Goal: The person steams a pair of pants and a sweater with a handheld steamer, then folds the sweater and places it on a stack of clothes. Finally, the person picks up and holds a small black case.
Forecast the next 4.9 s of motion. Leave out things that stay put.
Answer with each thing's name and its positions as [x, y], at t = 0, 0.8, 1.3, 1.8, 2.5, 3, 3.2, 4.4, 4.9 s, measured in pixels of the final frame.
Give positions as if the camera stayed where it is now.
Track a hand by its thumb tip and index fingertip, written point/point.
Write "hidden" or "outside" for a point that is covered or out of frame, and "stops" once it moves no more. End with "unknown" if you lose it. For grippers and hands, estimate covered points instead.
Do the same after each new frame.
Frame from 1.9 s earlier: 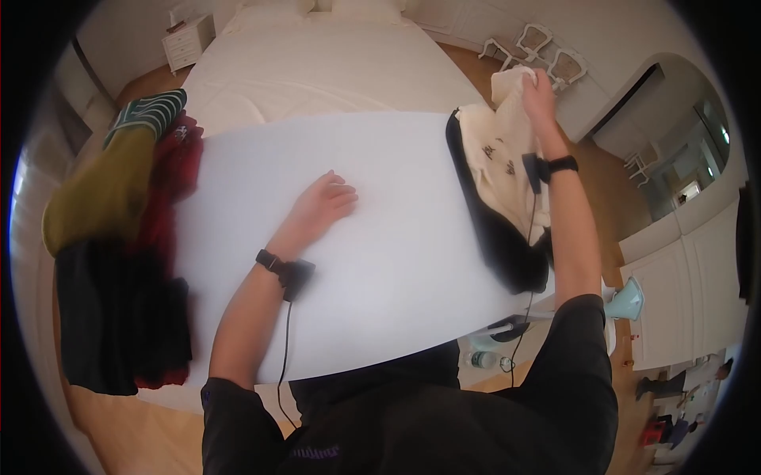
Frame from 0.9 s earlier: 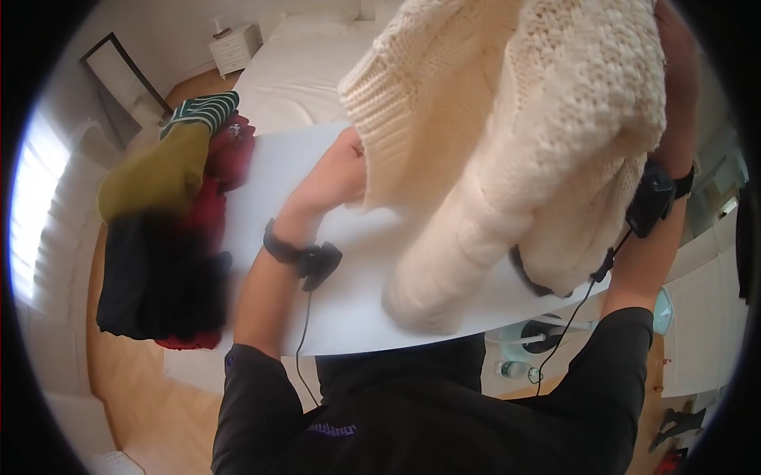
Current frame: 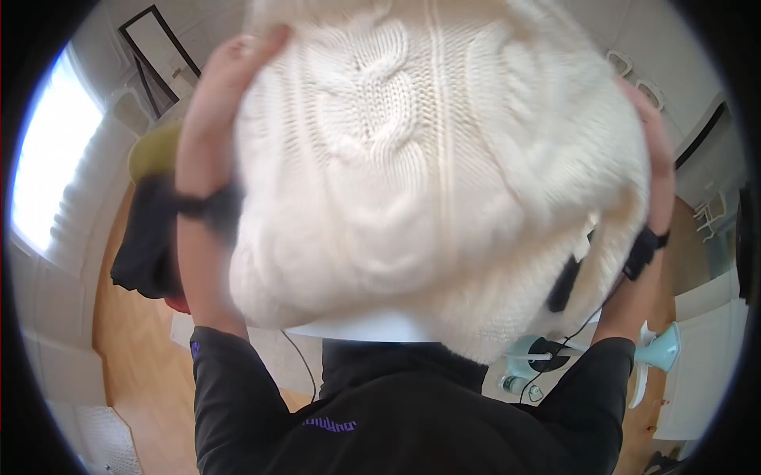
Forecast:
cream cable-knit sweater: [428, 166] [415, 236] [410, 239] [403, 237] stops
light blue handheld steamer: [658, 349] [658, 349] [658, 349] [650, 333] [655, 349] [681, 335] [669, 300] [444, 237] [427, 176]
left hand: [281, 32]/[298, 42] [349, 194]/[341, 163] [344, 263]/[342, 206] [394, 335]/[404, 279] [465, 344]/[482, 305] [467, 341]/[470, 313] [455, 343]/[460, 317] [442, 360]/[459, 323] unknown
right hand: [617, 85]/[588, 75] [509, 188]/[510, 167] [479, 264]/[473, 226] [623, 324]/[627, 332] [625, 340]/[626, 343] [654, 335]/[654, 342] [643, 322]/[668, 321] [487, 288]/[497, 242] [463, 199]/[471, 167]

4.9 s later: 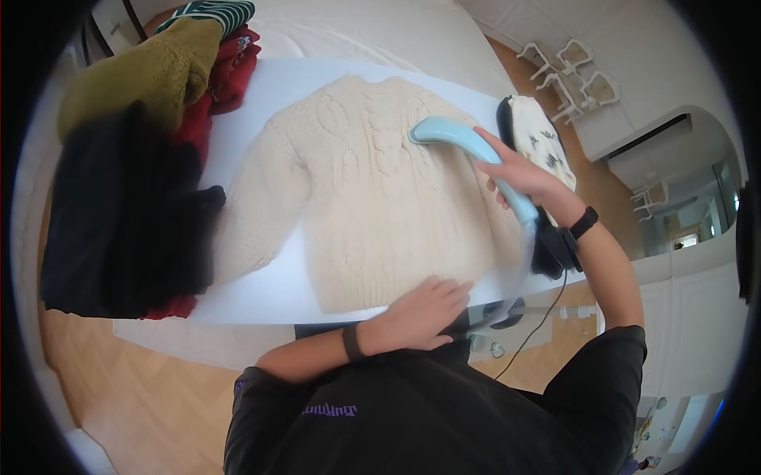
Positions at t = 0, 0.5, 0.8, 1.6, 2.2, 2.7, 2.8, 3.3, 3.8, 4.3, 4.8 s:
light blue handheld steamer: [466, 140] [466, 123] [460, 98] [432, 282] [386, 155] [420, 126] [449, 152] [551, 247] [541, 211] [500, 141] [384, 294]
right hand: [478, 165]/[478, 132] [475, 147]/[470, 113] [459, 117]/[459, 92] [471, 353]/[478, 295] [422, 172]/[424, 135] [433, 147]/[431, 107] [472, 189]/[461, 140] [555, 301]/[564, 258] [547, 249]/[546, 208] [525, 163]/[520, 131] [440, 343]/[415, 283]

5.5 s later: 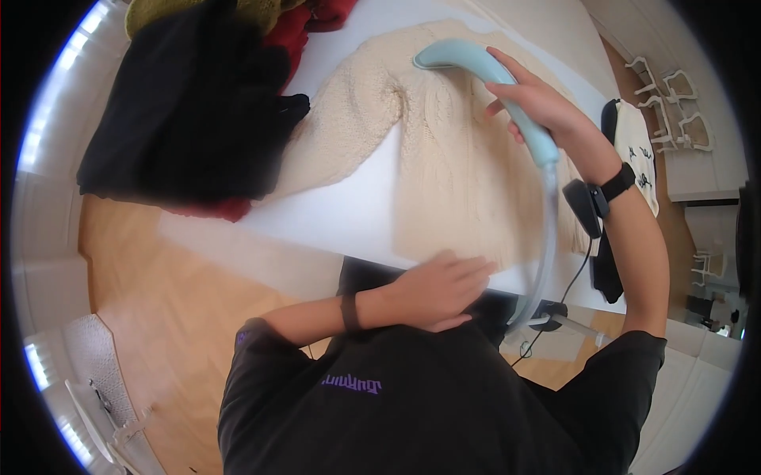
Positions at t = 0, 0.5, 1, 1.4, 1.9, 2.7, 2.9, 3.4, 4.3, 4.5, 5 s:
cream cable-knit sweater: [470, 152] [470, 152] [470, 152] [460, 156] [465, 190] [475, 148] stops
light blue handheld steamer: [473, 62] [396, 117] [409, 110] [407, 106] [348, 173] [442, 74] [438, 71] [434, 80] [498, 38] [475, 77] [485, 80]
left hand: [465, 315]/[482, 278] [385, 212]/[376, 192] [296, 199]/[253, 187] [266, 191]/[253, 189] [297, 222]/[285, 205] [287, 221]/[283, 213] [298, 219]/[294, 205] [360, 189]/[318, 150] [368, 166]/[328, 127] [414, 192]/[400, 130] [474, 254]/[458, 187]
right hand: [489, 87]/[490, 57] [481, 169]/[433, 85] [485, 157]/[439, 98] [487, 159]/[438, 92] [421, 174]/[354, 152] [519, 99]/[463, 59] [528, 103]/[470, 59] [508, 106]/[457, 65] [540, 75]/[515, 42] [537, 116]/[500, 74] [534, 131]/[504, 78]

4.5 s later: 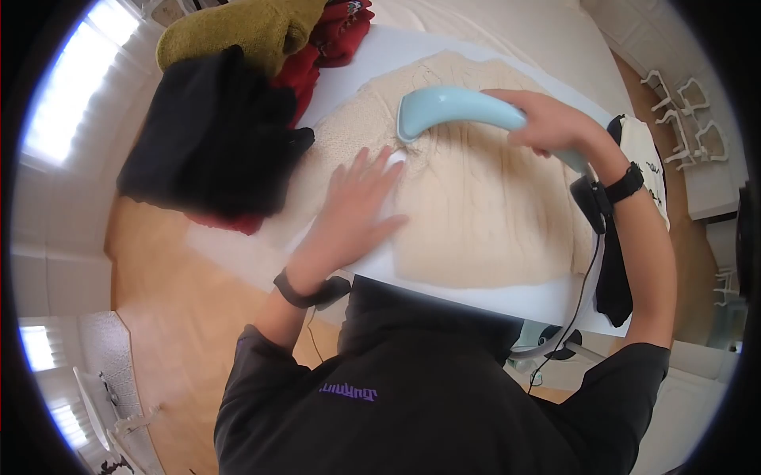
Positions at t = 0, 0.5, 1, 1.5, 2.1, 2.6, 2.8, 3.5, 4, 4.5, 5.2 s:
light blue handheld steamer: [458, 106] [463, 108] [500, 170] [570, 266] [609, 247] [566, 129] [533, 103] [532, 133] [569, 208] [579, 231] [577, 232]
left hand: [402, 215]/[390, 159] [461, 274]/[446, 211] [415, 187]/[394, 133] [473, 275]/[492, 227] [529, 321]/[550, 276] [521, 330]/[548, 284] [521, 331]/[549, 284] [530, 318]/[537, 295] [493, 300]/[493, 290] [456, 289]/[455, 268] [455, 289]/[455, 269]
right hand: [518, 138]/[484, 101] [512, 152]/[484, 104] [530, 217]/[531, 163] [585, 316]/[590, 293] [622, 279]/[617, 269] [576, 143]/[577, 155] [540, 111]/[548, 124] [535, 165]/[538, 161] [559, 260]/[566, 232] [573, 270]/[572, 257] [573, 274]/[571, 265]

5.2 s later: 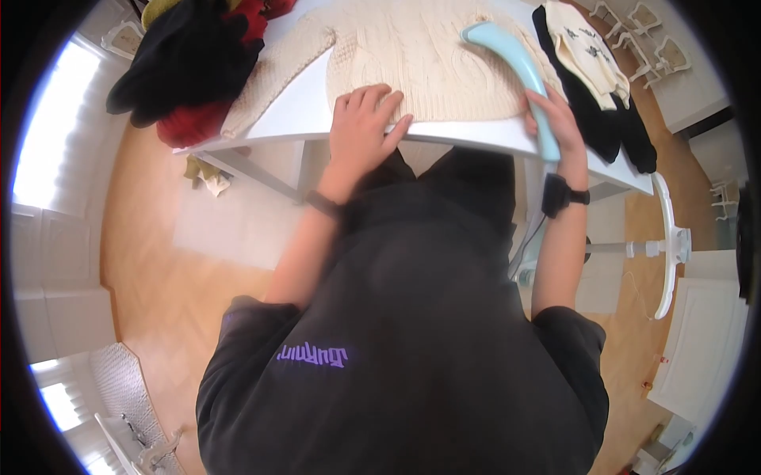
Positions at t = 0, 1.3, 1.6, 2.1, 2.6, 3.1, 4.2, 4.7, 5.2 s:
light blue handheld steamer: [511, 53] outside outside outside outside outside outside outside outside
left hand: [407, 120]/[401, 99] [433, 26]/[432, 26] [426, 17]/[432, 26] [419, 10]/[431, 22] [414, 10]/[429, 19] [413, 6]/[428, 15] [417, 7]/[431, 17] [415, 7]/[429, 17] [438, 17]/[447, 29]
right hand: [527, 91]/[525, 92] [534, 89]/[525, 74] outside/[491, 0] [469, 12]/[462, 25] [469, 21]/[460, 24] [458, 9]/[451, 16] [456, 13]/[449, 18] [454, 13]/[448, 19] [474, 17]/[471, 3]

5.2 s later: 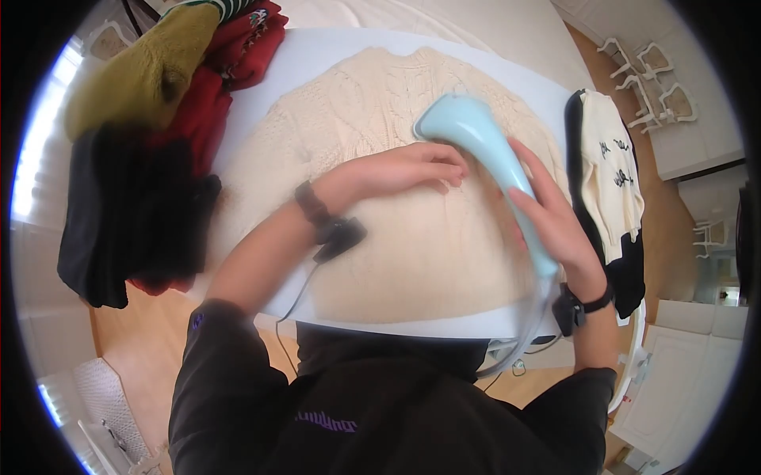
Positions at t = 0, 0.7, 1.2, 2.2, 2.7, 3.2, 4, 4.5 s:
cream cable-knit sweater: [395, 199] [395, 199] [395, 199] [395, 199] [395, 199] [395, 199] [411, 205] [415, 201]
light blue handheld steamer: [485, 142] [419, 80] [647, 266] [648, 377] [641, 370] [656, 393] stops
left hand: [461, 165]/[467, 176] [455, 185]/[465, 190] [454, 167]/[464, 179] [450, 167]/[460, 179] [451, 167]/[460, 177] [473, 176]/[473, 177] [502, 217]/[515, 153] [395, 187]/[403, 134]
right hand: [512, 191]/[511, 144] [458, 102]/[460, 93] [593, 319]/[608, 312] [630, 355]/[626, 373] [620, 348]/[618, 369] [582, 241]/[592, 220] [631, 211]/[627, 204] [647, 198]/[650, 197]

